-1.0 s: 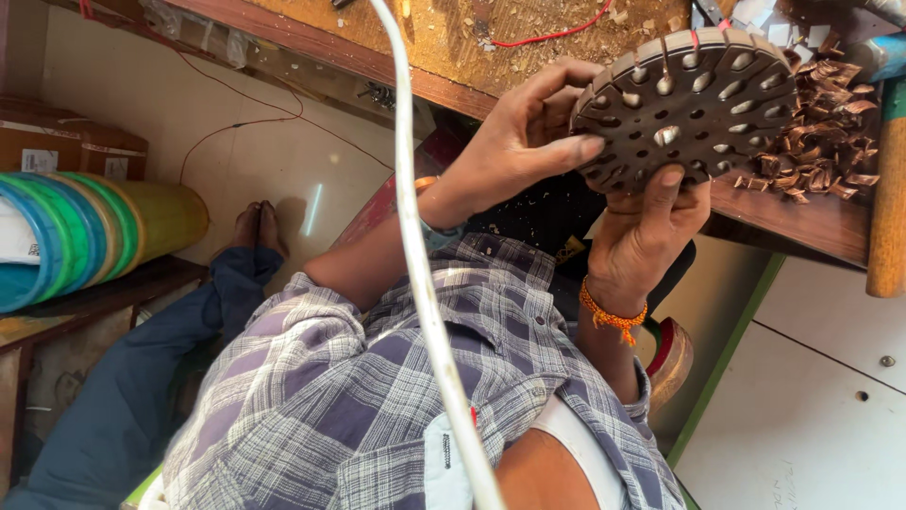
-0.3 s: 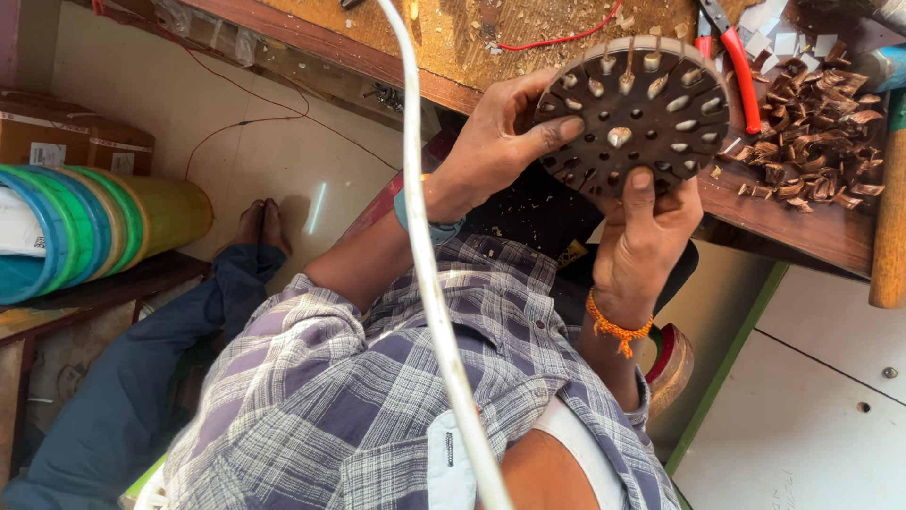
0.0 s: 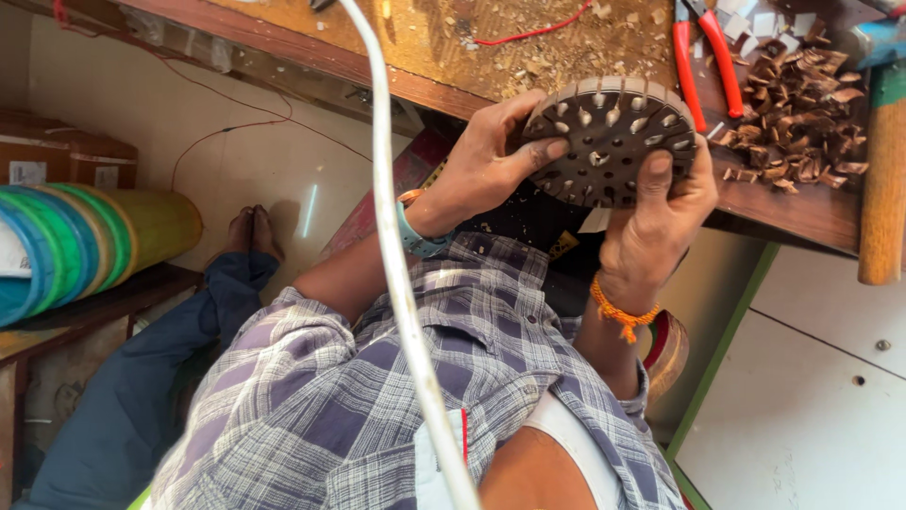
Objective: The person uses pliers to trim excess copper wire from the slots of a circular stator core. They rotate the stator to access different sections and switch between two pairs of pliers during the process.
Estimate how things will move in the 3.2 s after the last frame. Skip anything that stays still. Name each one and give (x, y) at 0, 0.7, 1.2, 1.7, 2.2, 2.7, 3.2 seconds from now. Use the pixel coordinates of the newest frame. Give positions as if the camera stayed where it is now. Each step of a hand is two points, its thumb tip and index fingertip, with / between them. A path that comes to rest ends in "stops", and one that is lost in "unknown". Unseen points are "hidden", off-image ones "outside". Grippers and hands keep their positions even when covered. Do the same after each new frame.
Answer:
circular slotted stator core: (607, 142) (581, 157) (585, 128) (583, 131) (571, 150) (613, 157) (613, 155)
left hand: (567, 149)/(569, 128) (591, 147)/(607, 98) (563, 96)/(575, 62) (540, 90)/(548, 65) (533, 161)/(538, 109) (556, 165)/(569, 150) (558, 169)/(569, 155)
right hand: (663, 157)/(660, 124) (624, 172)/(622, 146) (633, 167)/(637, 122) (611, 162)/(641, 120) (608, 179)/(618, 146) (661, 178)/(645, 143) (661, 179)/(647, 142)

